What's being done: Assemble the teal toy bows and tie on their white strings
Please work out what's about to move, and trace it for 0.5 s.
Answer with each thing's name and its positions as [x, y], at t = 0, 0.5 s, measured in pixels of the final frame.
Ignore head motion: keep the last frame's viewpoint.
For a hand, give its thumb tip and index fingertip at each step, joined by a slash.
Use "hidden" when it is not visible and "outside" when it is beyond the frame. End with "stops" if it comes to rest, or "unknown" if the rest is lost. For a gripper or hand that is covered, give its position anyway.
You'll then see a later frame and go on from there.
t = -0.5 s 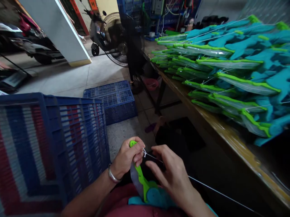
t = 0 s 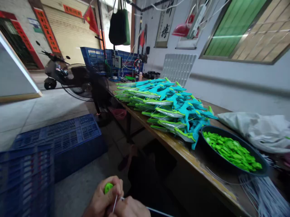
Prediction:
teal toy bow with green limbs: [109, 189] [219, 214]
white string: [154, 211] [161, 165]
left hand: [118, 188]/[114, 201] [92, 156]/[89, 164]

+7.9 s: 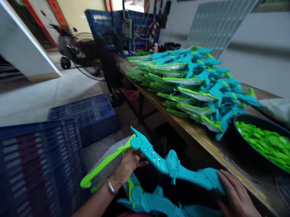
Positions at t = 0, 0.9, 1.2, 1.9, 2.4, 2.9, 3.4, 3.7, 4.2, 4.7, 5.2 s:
teal toy bow with green limbs: [173, 165] [162, 160] [159, 157] [158, 161] [162, 150] [153, 159] [131, 134] [141, 144] [152, 149] [156, 156] [157, 157]
small green plastic cap: hidden hidden hidden hidden hidden hidden hidden hidden [236, 129] [171, 156] [162, 161]
left hand: [139, 154]/[142, 144] [127, 154]/[134, 148] [99, 156]/[114, 150] [93, 137]/[104, 131] [142, 162]/[143, 156] unknown
right hand: [219, 192]/[218, 171] [130, 144]/[132, 141] [132, 134]/[135, 131] [134, 152]/[136, 136] [138, 148]/[139, 134] [144, 159]/[147, 143] [254, 125]/[255, 128] [242, 129]/[253, 138] [238, 123]/[236, 126] [174, 146]/[173, 151] [161, 154]/[165, 157]

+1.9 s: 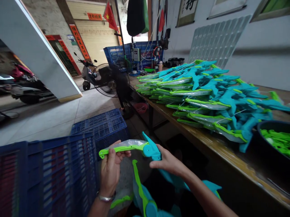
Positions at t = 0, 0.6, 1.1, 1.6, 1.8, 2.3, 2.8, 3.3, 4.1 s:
teal toy bow with green limbs: [174, 175] [177, 162] [169, 170] [145, 145] [155, 156] [167, 161] [172, 168] [173, 170] [177, 173]
small green plastic cap: hidden hidden hidden hidden hidden [258, 138] [187, 168] [179, 173] [179, 178]
left hand: [113, 147]/[121, 142] [158, 176]/[158, 170] unknown
right hand: [149, 164]/[149, 148] [153, 159]/[152, 145] [160, 170]/[161, 153] [285, 134]/[288, 138] [273, 139]/outside [258, 131]/[257, 135] [189, 157]/[189, 163] [177, 166]/[181, 169] [177, 168]/[178, 160]

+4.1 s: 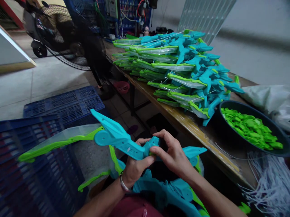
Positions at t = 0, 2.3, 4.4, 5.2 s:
teal toy bow with green limbs: [150, 149] [146, 148] [151, 153] [145, 156]
small green plastic cap: hidden [160, 143] [157, 157] [147, 162]
left hand: [154, 155]/[150, 142] [143, 137]/[146, 134] [160, 162]/[152, 142] [149, 163]/[146, 149]
right hand: [151, 146]/[153, 137] [160, 138]/[157, 136] [164, 177]/[159, 169] [143, 174]/[152, 144]

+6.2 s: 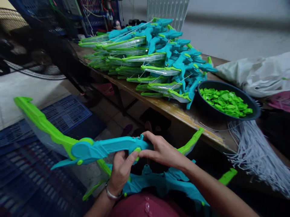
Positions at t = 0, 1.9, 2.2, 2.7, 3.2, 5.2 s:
teal toy bow with green limbs: [135, 148] [156, 109] [143, 96] [142, 96] [127, 100] [167, 145]
teal toy bow with green limbs: [149, 180] [149, 180] [149, 180] [149, 180] [149, 180] [160, 172]
small green plastic cap: [137, 152] [157, 112] [158, 98] [153, 97] [132, 100] hidden
left hand: [137, 150]/[138, 144] [162, 120]/[166, 124] [174, 121]/[174, 119] [167, 117]/[165, 122] [156, 114]/[155, 119] [171, 149]/[162, 147]
right hand: [137, 154]/[140, 141] [183, 148]/[182, 122] [160, 154]/[164, 137] [164, 142]/[162, 141] [149, 159]/[152, 131] [161, 179]/[164, 174]

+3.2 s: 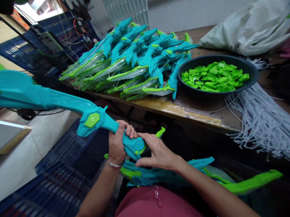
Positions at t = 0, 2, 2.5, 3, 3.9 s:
teal toy bow with green limbs: [92, 119] [160, 144] [153, 154] [148, 162] [152, 157]
teal toy bow with green limbs: [156, 175] [155, 174] [158, 176] [162, 169] [162, 169]
small green plastic cap: hidden [160, 145] [154, 157] [149, 164] [153, 158]
white string: [208, 111] [208, 111] [208, 111] [202, 112] [147, 146]
left hand: [124, 122]/[126, 127] [163, 147]/[157, 147] [156, 156]/[151, 156] [148, 164]/[150, 161] [153, 165]/[154, 160]
right hand: [135, 166]/[136, 136] [159, 180]/[164, 174] [164, 184]/[167, 170] [213, 114]/[207, 112] [137, 187]/[137, 190]

